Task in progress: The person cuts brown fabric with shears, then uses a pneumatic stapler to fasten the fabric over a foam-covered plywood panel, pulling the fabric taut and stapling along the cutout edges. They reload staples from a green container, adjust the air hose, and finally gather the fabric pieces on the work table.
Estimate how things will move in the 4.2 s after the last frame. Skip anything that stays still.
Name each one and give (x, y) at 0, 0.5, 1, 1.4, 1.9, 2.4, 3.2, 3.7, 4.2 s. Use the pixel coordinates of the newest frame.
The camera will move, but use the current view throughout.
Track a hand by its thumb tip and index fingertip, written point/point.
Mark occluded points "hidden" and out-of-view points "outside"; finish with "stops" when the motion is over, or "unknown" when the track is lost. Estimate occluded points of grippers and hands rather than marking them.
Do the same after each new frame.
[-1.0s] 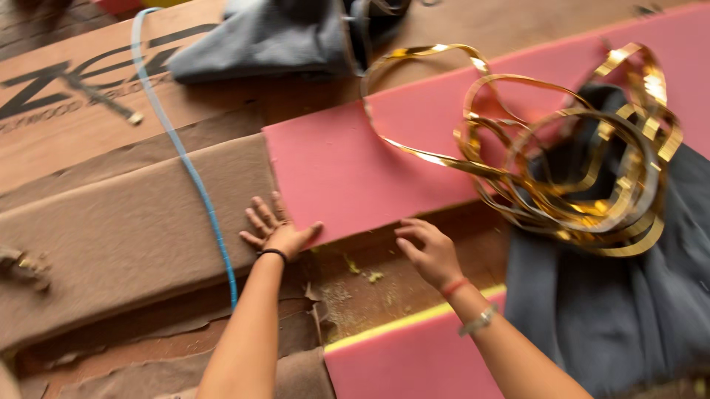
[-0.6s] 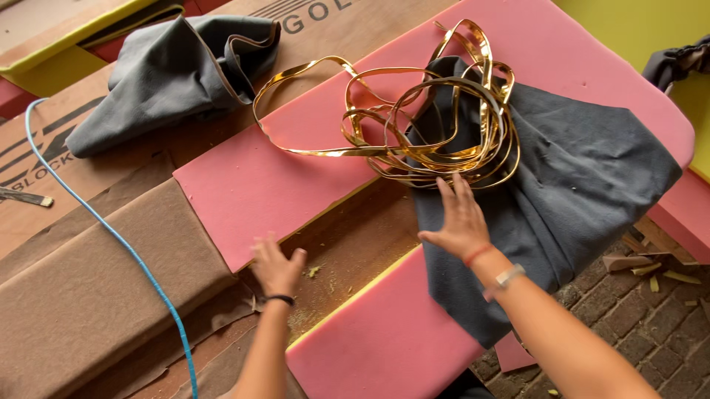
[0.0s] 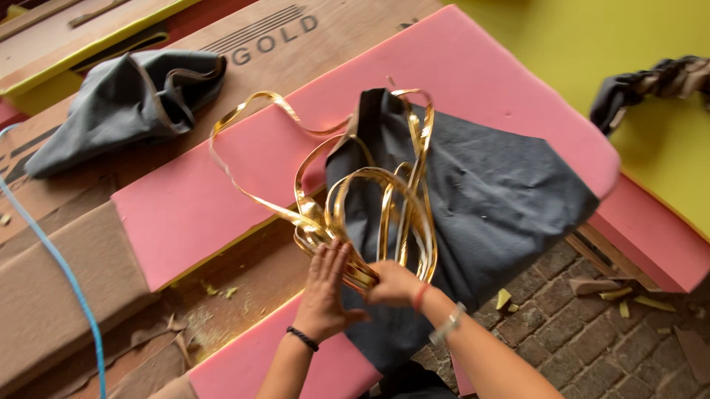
bundle of shiny gold trim: (361, 216) (574, 285) outside outside outside (627, 153) stops
large grey and brown fabric piece: (466, 211) (466, 211) (466, 211) (466, 211) (466, 211) (423, 205) (334, 263) (402, 223) (314, 79)
left hand: (362, 315)/(340, 249) (565, 363)/(602, 263) outside outside (516, 214)/(499, 204) (455, 270)/(427, 263) (221, 329)/(186, 335) (238, 340)/(226, 328) (78, 291)/(73, 284)
right hand: (368, 294)/(369, 282) (580, 324)/(599, 290) outside outside outside (521, 191)/(526, 177) (478, 257)/(483, 240) (457, 67)/(443, 64) outside

